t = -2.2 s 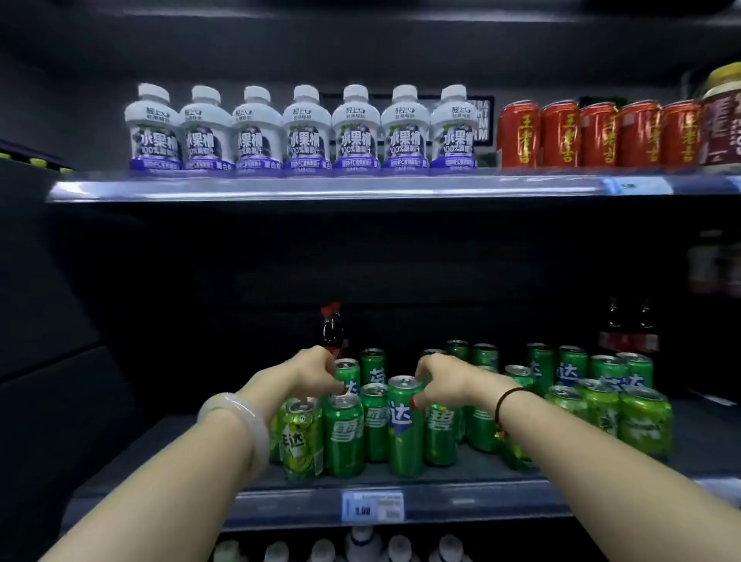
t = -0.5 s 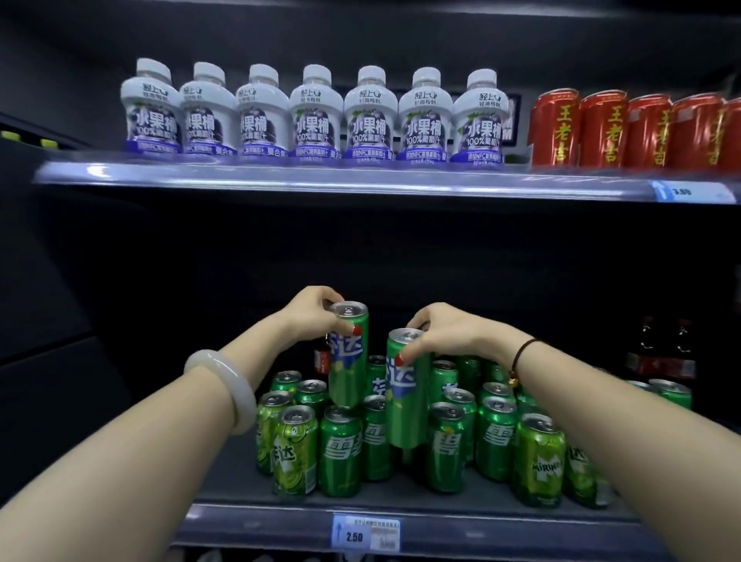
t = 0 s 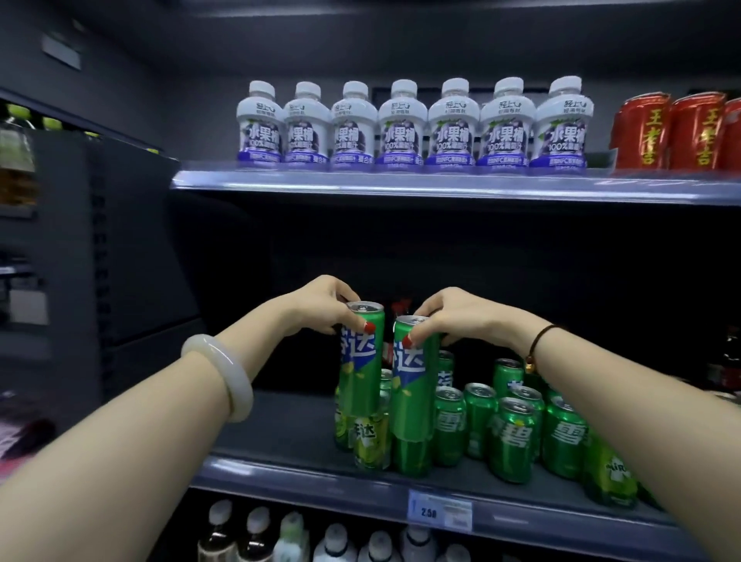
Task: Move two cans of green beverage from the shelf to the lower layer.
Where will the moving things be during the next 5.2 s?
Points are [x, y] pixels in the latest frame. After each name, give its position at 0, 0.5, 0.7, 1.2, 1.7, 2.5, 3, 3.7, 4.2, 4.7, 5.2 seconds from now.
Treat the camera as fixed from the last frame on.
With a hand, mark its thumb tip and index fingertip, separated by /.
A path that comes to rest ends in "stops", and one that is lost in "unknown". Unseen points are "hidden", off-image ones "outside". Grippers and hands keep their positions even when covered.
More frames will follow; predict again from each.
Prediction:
tall green Fanta can: [361, 359] [245, 379] [234, 386] [237, 394] [247, 393] [246, 381] stops
tall green Fanta can: [413, 378] [269, 379] [252, 388] [256, 396] [267, 395] stops
lime-green Mirinda can: [345, 417] [345, 417] [345, 417] [345, 417] [345, 417] [345, 417] [345, 417] [346, 413] [333, 400] [363, 422] [522, 465]
lime-green Mirinda can: [372, 436] [372, 436] [372, 436] [372, 436] [372, 436] [372, 436] [372, 436] [369, 430] [370, 414] [410, 444] [593, 496]
left hand: [367, 327]/[364, 314] [255, 352]/[264, 335] [243, 363]/[253, 345] [243, 377]/[252, 359] [250, 377]/[257, 360] [310, 359]/[319, 338] [344, 390]/[347, 368] [348, 403]/[353, 385] [335, 387]/[346, 374] [367, 409]/[381, 388] [532, 449]/[535, 425]
right hand: [405, 338]/[410, 336] [274, 348]/[288, 344] [258, 362]/[273, 352] [259, 380]/[277, 365] [267, 380]/[286, 362] [342, 385]/[361, 374] [355, 405]/[381, 386] [352, 417]/[378, 404] [352, 399]/[374, 389] [391, 427]/[415, 422] [581, 477]/[593, 460]

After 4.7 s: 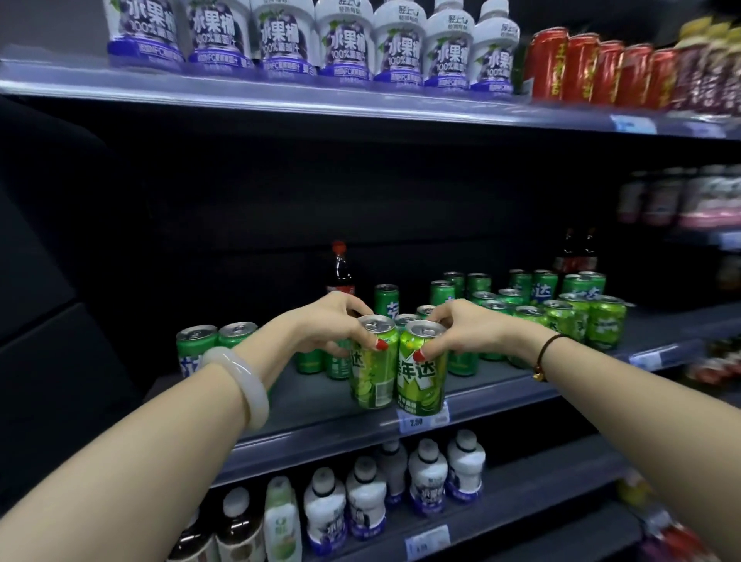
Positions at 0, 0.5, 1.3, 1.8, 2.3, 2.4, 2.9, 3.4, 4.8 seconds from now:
lime-green Mirinda can: [373, 362] [518, 354] [669, 322] [704, 299] outside outside [704, 296] [692, 301] [691, 296]
lime-green Mirinda can: [421, 367] [571, 360] [714, 323] outside outside outside [733, 292] [722, 295] [713, 291]
left hand: [379, 348]/[379, 326] [527, 339]/[517, 322] [679, 309]/[664, 299] [713, 287]/[699, 278] outside/[736, 280] outside/[734, 279] [715, 289]/[688, 276] [701, 292]/[675, 282] [734, 322]/[729, 320]
right hand: [413, 356]/[424, 347] [566, 348]/[560, 336] [716, 315]/[700, 303] outside/[728, 284] outside outside [737, 292]/[717, 277] [722, 294]/[708, 280] outside

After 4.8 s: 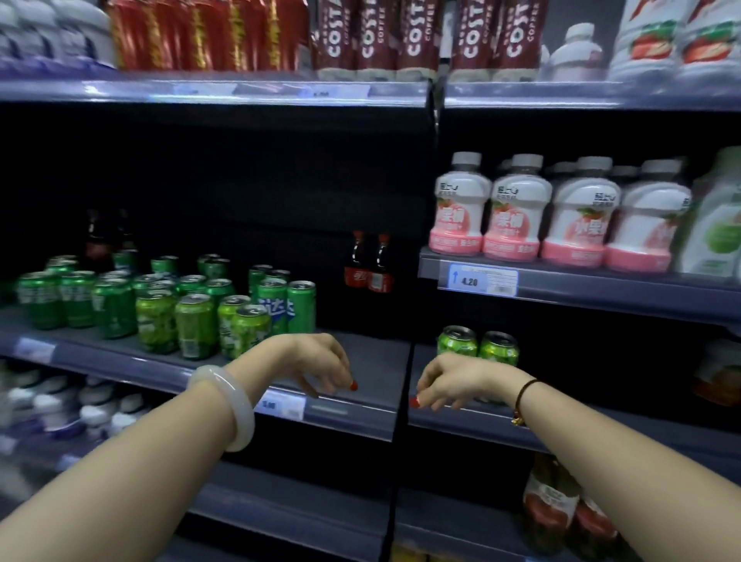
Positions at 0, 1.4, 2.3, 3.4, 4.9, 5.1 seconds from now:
lime-green Mirinda can: [234, 324] [234, 324] [230, 309] [401, 376] [446, 360] [450, 360]
lime-green Mirinda can: [251, 331] [251, 331] [254, 330] [447, 393] [499, 372] [489, 369]
left hand: [351, 384]/[350, 379] [219, 308]/[225, 285] [230, 305]/[233, 283] [405, 367]/[407, 341] [455, 352]/[436, 321] [459, 351]/[440, 321]
right hand: [410, 401]/[417, 396] [229, 324]/[264, 316] [245, 316]/[257, 312] [441, 377]/[444, 361] [498, 358]/[509, 342] [487, 353]/[498, 335]

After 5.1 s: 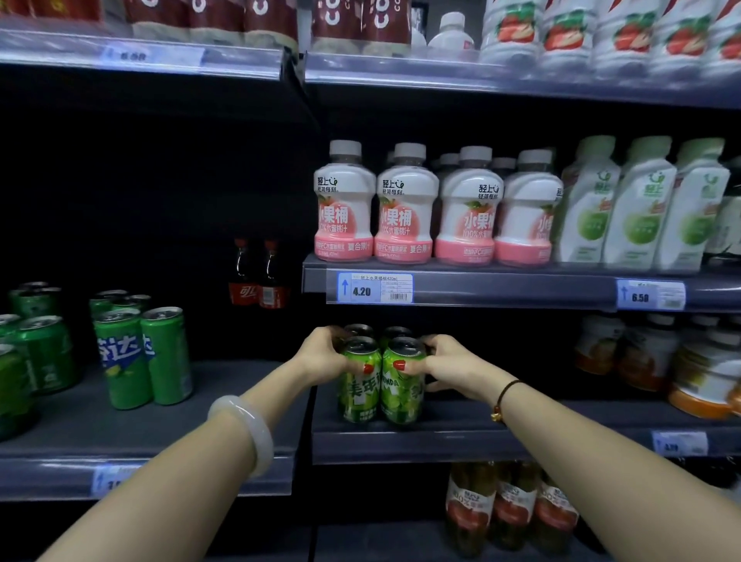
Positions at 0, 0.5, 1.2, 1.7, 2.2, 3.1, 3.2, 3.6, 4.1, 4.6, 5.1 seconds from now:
left hand: [368, 368]/[347, 336] [363, 375]/[341, 343] [319, 456]/[312, 441] [132, 552]/[130, 527] outside outside outside outside outside outside outside
right hand: [398, 367]/[410, 343] [390, 371]/[405, 355] [376, 455]/[385, 440] [208, 541]/[240, 515] outside outside outside outside outside outside outside

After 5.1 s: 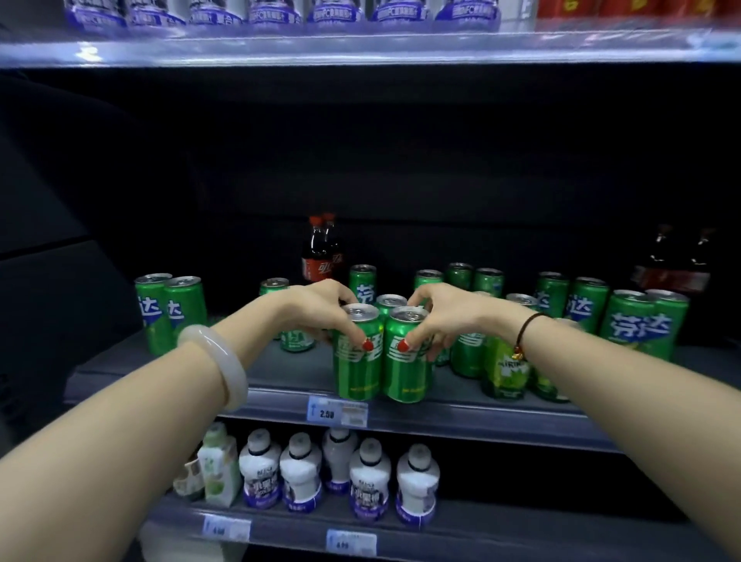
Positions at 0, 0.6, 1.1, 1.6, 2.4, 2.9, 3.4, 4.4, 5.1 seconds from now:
green Sprite can: [358, 352] [522, 450] [567, 527] [529, 501] [512, 501] stops
green Sprite can: [406, 355] [581, 455] [623, 529] [578, 511] [555, 509] stops
left hand: [370, 344]/[359, 322] [546, 448]/[524, 402] [589, 544]/[571, 486] [547, 515]/[522, 466] [526, 507]/[504, 461] [527, 520]/[505, 498] [533, 495]/[527, 480] [381, 337]/[372, 333] [395, 320]/[387, 299]
right hand: [401, 345]/[403, 311] [593, 454]/[574, 412] [644, 545]/[614, 493] [583, 528]/[569, 486] [557, 514]/[550, 483] [582, 533]/[577, 504] [603, 515]/[589, 496] [441, 354]/[445, 347] [420, 336]/[421, 311]

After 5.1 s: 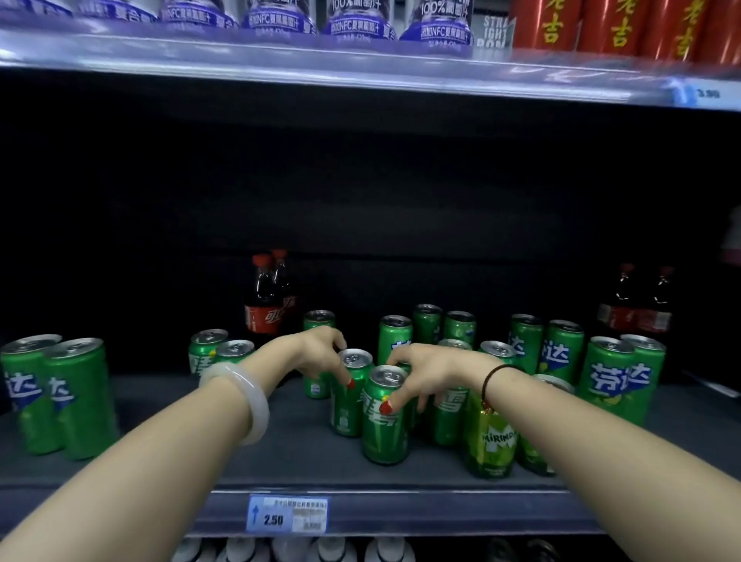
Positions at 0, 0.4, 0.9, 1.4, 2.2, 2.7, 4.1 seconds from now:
green Sprite can: [351, 393] [350, 393] [340, 421] [414, 462] outside outside outside
green Sprite can: [386, 415] [387, 413] [392, 427] [483, 482] outside outside outside
left hand: [355, 382]/[346, 352] [352, 392]/[354, 364] [342, 417]/[347, 376] [426, 457]/[420, 404] outside/[696, 553] outside outside/[489, 544]
right hand: [386, 407]/[385, 369] [387, 407]/[387, 372] [393, 425]/[395, 371] [488, 473]/[483, 401] outside outside outside/[546, 547]

